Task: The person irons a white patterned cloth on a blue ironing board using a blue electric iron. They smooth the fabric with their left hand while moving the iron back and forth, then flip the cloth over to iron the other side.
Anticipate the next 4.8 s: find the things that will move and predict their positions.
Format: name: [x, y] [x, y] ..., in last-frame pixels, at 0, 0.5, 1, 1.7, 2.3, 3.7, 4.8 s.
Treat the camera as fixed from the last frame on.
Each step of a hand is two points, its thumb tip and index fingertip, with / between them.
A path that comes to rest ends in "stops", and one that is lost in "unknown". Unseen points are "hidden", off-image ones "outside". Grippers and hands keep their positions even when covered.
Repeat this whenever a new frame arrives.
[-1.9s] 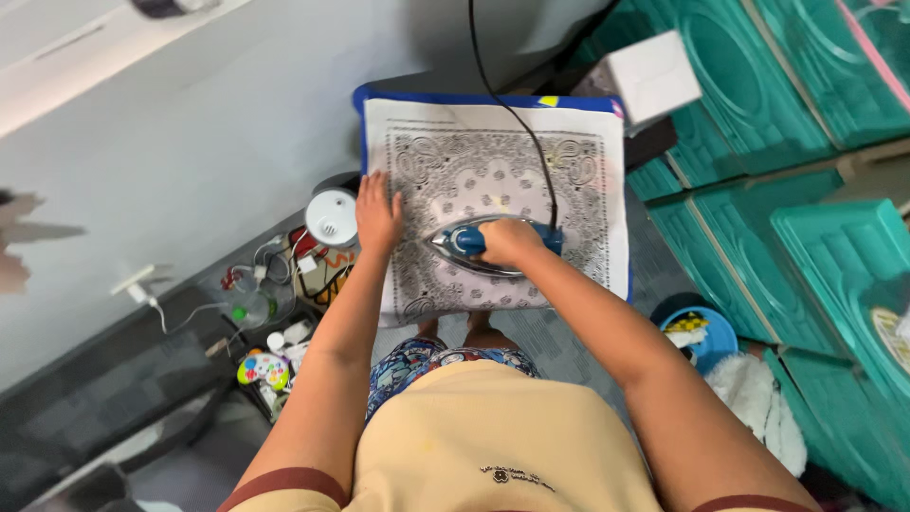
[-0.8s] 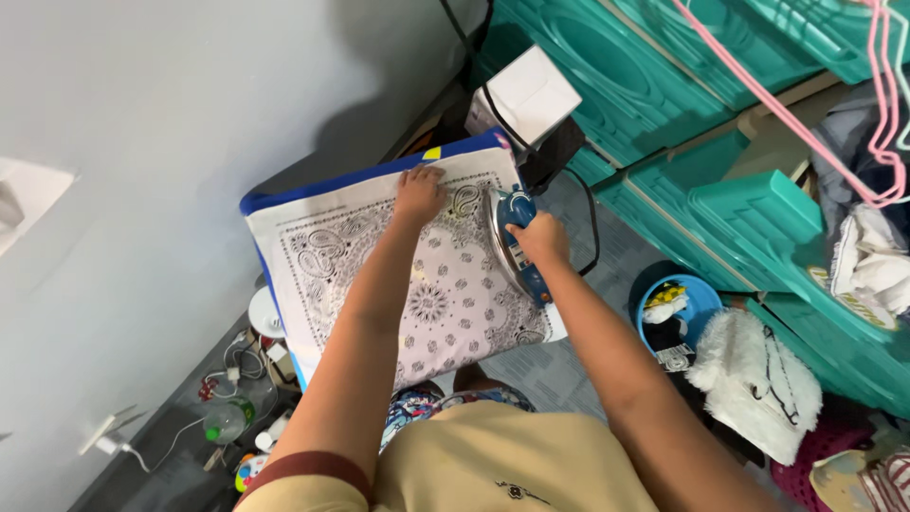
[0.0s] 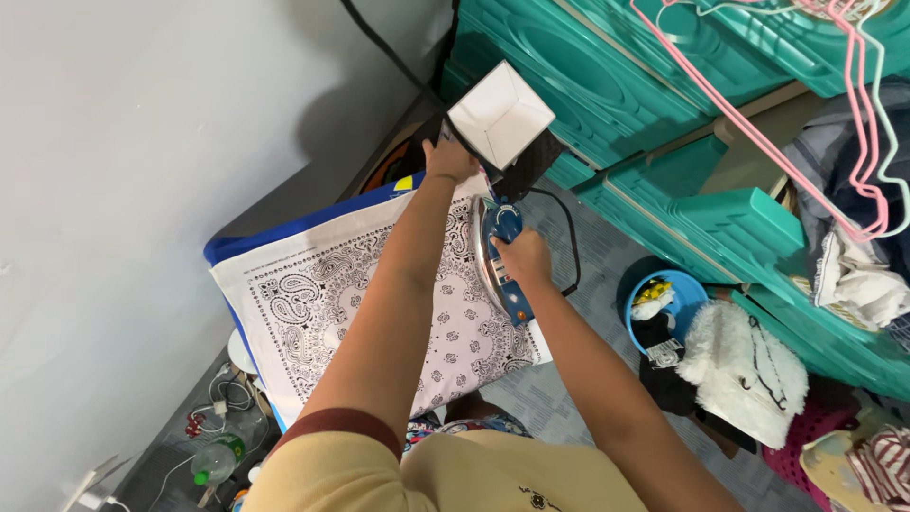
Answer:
blue electric iron: [503, 259] [496, 240] [501, 234] [502, 219] [502, 214] [481, 237] [393, 229]
white patterned bandana cloth: [387, 306] [404, 331] [404, 331] [404, 331] [404, 331] [413, 321] [416, 316]
left hand: [475, 171]/[473, 167] [436, 180]/[434, 172] [376, 255]/[354, 231] [369, 288]/[338, 264] [367, 294]/[333, 272] [263, 265]/[260, 270] [259, 266]/[261, 272]
right hand: [491, 238]/[514, 243] [485, 220]/[510, 222] [487, 214]/[507, 214] [487, 198]/[509, 197] [484, 192]/[507, 189] [473, 241]/[490, 216] [382, 247]/[384, 216]

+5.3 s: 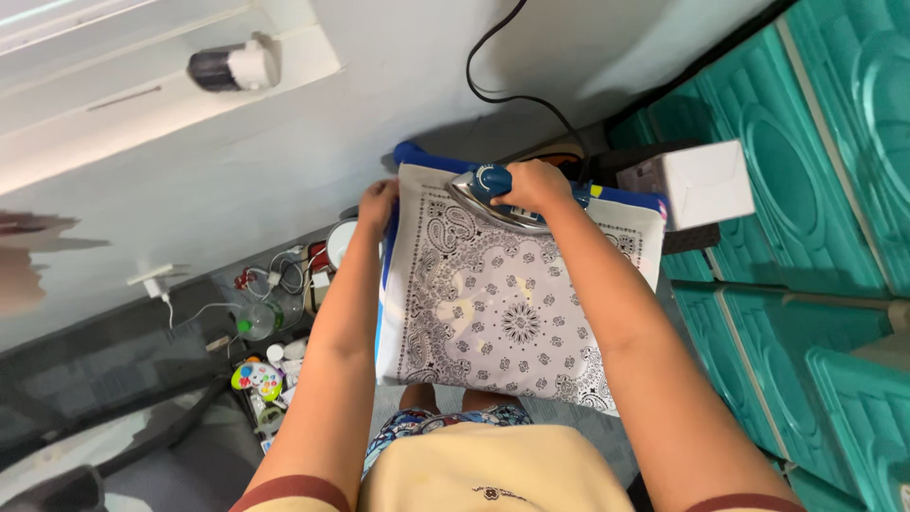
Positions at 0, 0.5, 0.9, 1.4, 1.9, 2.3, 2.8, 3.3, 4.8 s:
blue electric iron: [509, 198] [457, 191] [502, 209] [577, 243] [556, 271] [511, 287] [599, 300] [536, 285] [480, 247]
left hand: [396, 181]/[400, 182] [400, 260]/[391, 256] [409, 263]/[397, 259] [413, 254]/[399, 253] [401, 269]/[390, 269] [394, 270]/[384, 273] [397, 283]/[392, 292] [399, 283]/[393, 289] [409, 292]/[405, 292]
right hand: [492, 206]/[506, 184] [442, 201]/[455, 177] [483, 217]/[504, 194] [557, 248]/[577, 228] [540, 284]/[543, 258] [491, 303]/[498, 274] [585, 302]/[596, 280] [515, 293]/[522, 266] [462, 257]/[479, 231]

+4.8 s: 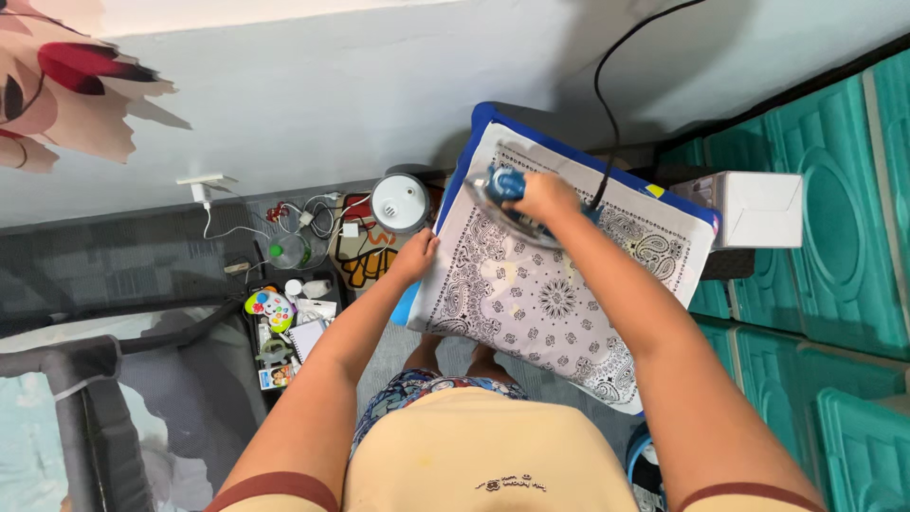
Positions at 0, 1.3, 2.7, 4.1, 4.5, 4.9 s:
blue electric iron: [522, 205] [531, 166] [504, 243] [544, 179] [606, 217] [671, 242]
left hand: [436, 241]/[432, 240] [435, 236]/[429, 239] [416, 291]/[413, 271] [451, 210]/[439, 188] [531, 180]/[531, 145] [541, 179]/[534, 141]
right hand: [502, 210]/[524, 190] [516, 161]/[540, 143] [486, 251]/[501, 233] [531, 173]/[555, 165] [600, 201]/[623, 202] [665, 222]/[690, 229]

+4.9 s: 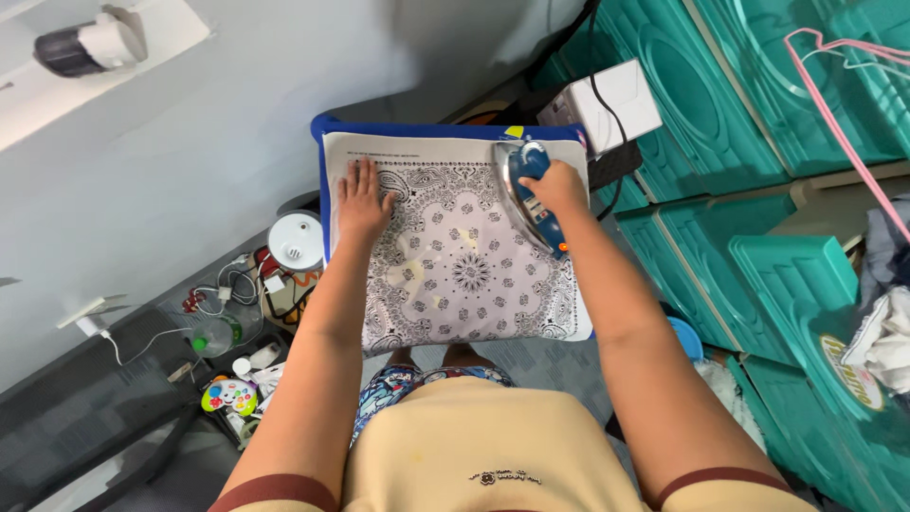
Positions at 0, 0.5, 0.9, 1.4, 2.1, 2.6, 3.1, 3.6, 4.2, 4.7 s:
blue electric iron: [535, 196] [575, 197] [592, 193] [569, 238] [446, 278] [383, 301] [466, 271] [614, 120] [645, 72] [632, 93]
white patterned bandana cloth: [462, 243] [462, 243] [462, 243] [465, 254] [458, 260] [458, 260] [468, 253] [453, 254] [476, 243] [478, 228]
left hand: [394, 192]/[371, 160] [394, 202]/[367, 170] [382, 212]/[353, 180] [340, 260]/[322, 255] [323, 275]/[330, 277] [312, 296]/[319, 300] [327, 234]/[324, 230] [345, 217]/[326, 208] [328, 219]/[320, 216] [321, 212]/[318, 210]
right hand: [520, 182]/[546, 175] [564, 182]/[591, 174] [580, 180]/[599, 170] [560, 238]/[574, 228] [427, 288]/[439, 267] [362, 318]/[376, 297] [454, 282]/[469, 257] [619, 131]/[630, 126] [645, 82]/[662, 80] [634, 104]/[646, 103]

